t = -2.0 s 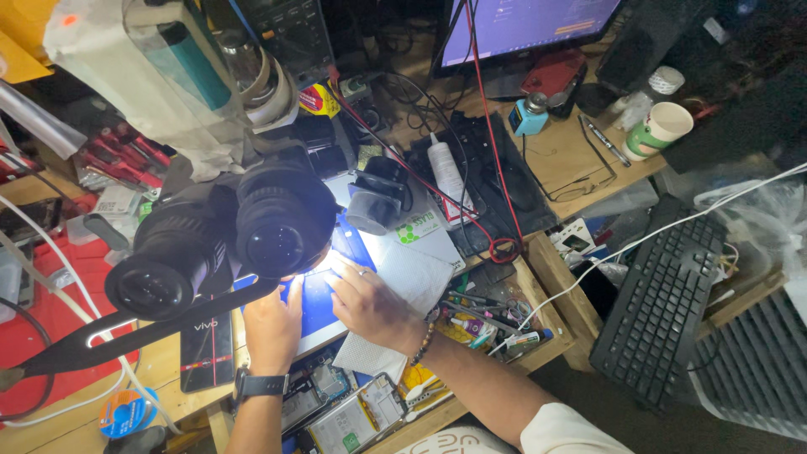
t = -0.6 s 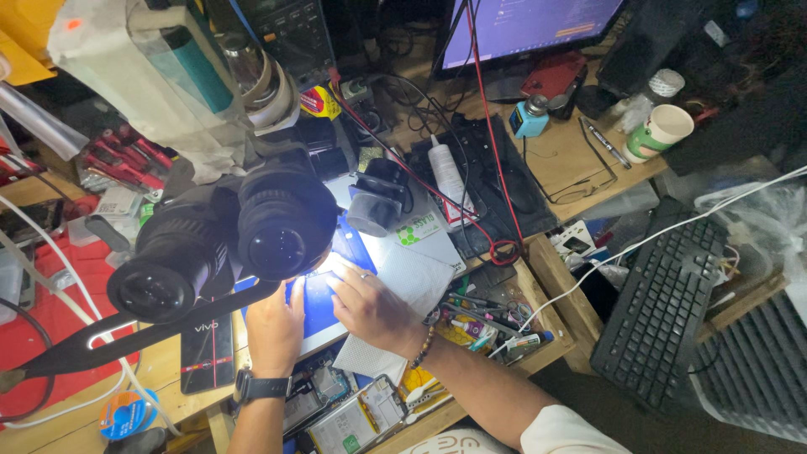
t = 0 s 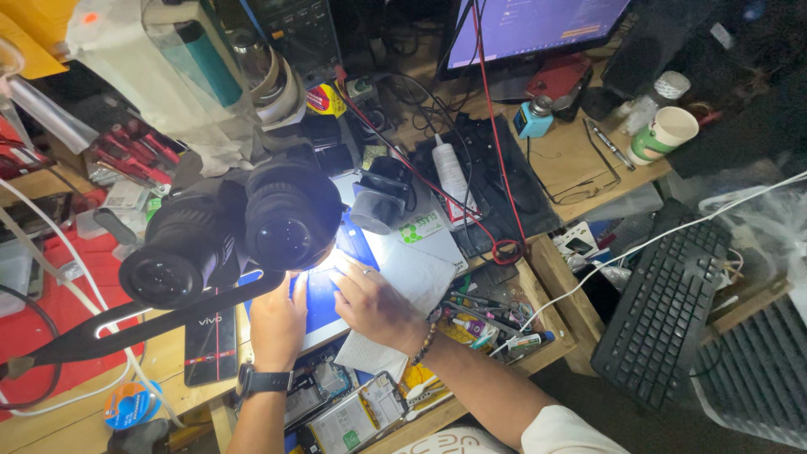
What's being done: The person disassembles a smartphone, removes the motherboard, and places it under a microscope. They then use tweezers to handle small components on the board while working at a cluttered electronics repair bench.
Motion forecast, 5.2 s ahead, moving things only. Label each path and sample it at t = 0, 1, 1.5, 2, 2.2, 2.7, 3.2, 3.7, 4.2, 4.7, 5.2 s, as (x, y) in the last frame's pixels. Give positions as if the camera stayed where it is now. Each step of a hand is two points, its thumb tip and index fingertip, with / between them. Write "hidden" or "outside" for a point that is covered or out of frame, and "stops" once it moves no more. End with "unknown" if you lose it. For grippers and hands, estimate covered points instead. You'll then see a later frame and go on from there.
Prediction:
small phone motherboard: hidden hidden (318, 261) (294, 301) (282, 308) (289, 304) stops
small clear plastic parts box with hinged lid: hidden hidden hidden hidden hidden hidden hidden hidden hidden (74, 251) (184, 314)
left hand: (304, 279)/(297, 274) (303, 277)/(299, 272) (293, 282)/(291, 281) (266, 339)/(255, 324) (253, 373)/(239, 356) outside outside outside outside outside (289, 447)/(273, 443)
right hand: (337, 295)/(332, 273) (337, 294)/(332, 270) (329, 298)/(321, 279) (320, 316)/(309, 298) (288, 335)/(270, 320) (171, 313)/(155, 305) (153, 316)/(148, 302) (102, 268)/(76, 263) (110, 252)/(111, 245) (70, 271)/(48, 242) (183, 301)/(185, 264)

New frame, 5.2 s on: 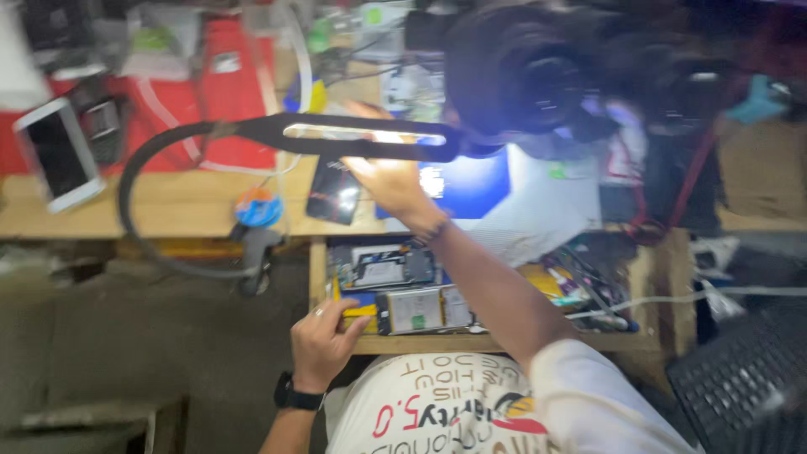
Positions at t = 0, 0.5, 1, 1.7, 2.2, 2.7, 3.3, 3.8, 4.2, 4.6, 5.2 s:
small phone motherboard: (432, 184) (432, 184) (432, 184) (432, 184) (432, 184) (432, 184) (386, 174) (380, 175) stops
small clear plastic parts box with hinged lid: (328, 161) (394, 253) (400, 245) (397, 256) (392, 253) (389, 238) (381, 230) (388, 225) stops
left hand: (367, 316)/(353, 307) (389, 273)/(384, 230) (402, 263)/(389, 232) (411, 272)/(392, 237) (402, 272)/(396, 235) (381, 250)/(383, 232) (365, 235)/(372, 226) (370, 223)/(377, 216) (380, 224)/(378, 217) (395, 252)/(383, 219) (394, 249)/(380, 219)
right hand: (334, 148)/(346, 114) (398, 270)/(399, 232) (398, 268)/(409, 237) (399, 280)/(399, 251) (409, 273)/(398, 248) (410, 249)/(409, 211) (398, 192)/(403, 163) (402, 222)/(406, 212) (405, 220)/(403, 209) (406, 223)/(398, 206) (447, 228)/(450, 219)

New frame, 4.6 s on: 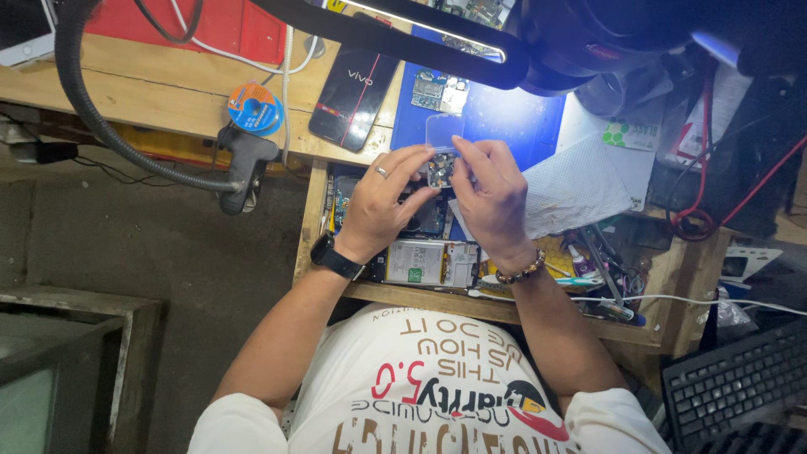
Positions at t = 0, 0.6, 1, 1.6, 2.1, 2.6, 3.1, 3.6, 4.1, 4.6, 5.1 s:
metal tweezers: hidden hidden hidden (545, 285) (591, 260) (582, 244) (467, 191) (459, 183) stops
right hand: (456, 161)/(454, 138) (504, 178)/(511, 167) (607, 236)/(611, 233) (550, 292)/(559, 289) (588, 265)/(597, 253) (575, 247)/(588, 241) (484, 202)/(491, 195) (485, 193)/(472, 183) (487, 196)/(470, 183) (486, 197)/(473, 185) (481, 199)/(470, 186)

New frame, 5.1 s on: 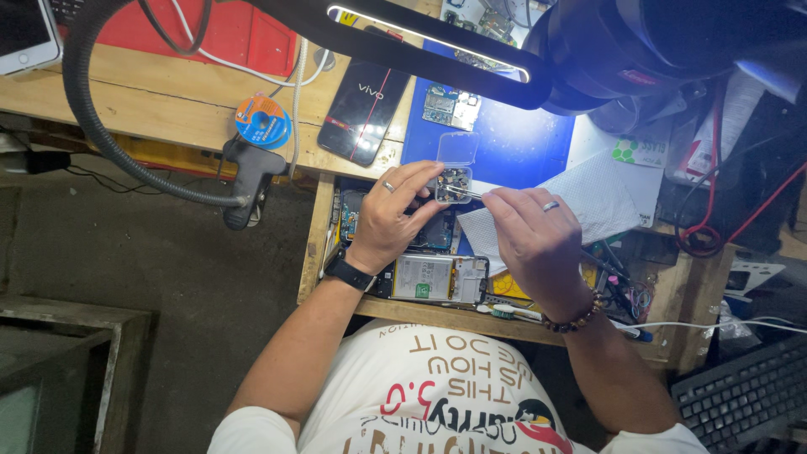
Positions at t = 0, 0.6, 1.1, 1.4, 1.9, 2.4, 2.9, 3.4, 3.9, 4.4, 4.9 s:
metal tweezers: (475, 194) (474, 195) (474, 197) (480, 199) (486, 191) (481, 201) (485, 197) (476, 202) (480, 212) (481, 210) (484, 203)
right hand: (497, 211)/(488, 198) (498, 211)/(490, 199) (497, 214)/(489, 201) (505, 218)/(494, 201) (511, 220)/(500, 197) (502, 231)/(496, 209) (499, 233)/(497, 209) (495, 235)/(493, 212) (496, 237)/(498, 219) (495, 230)/(500, 213) (495, 227)/(500, 209)

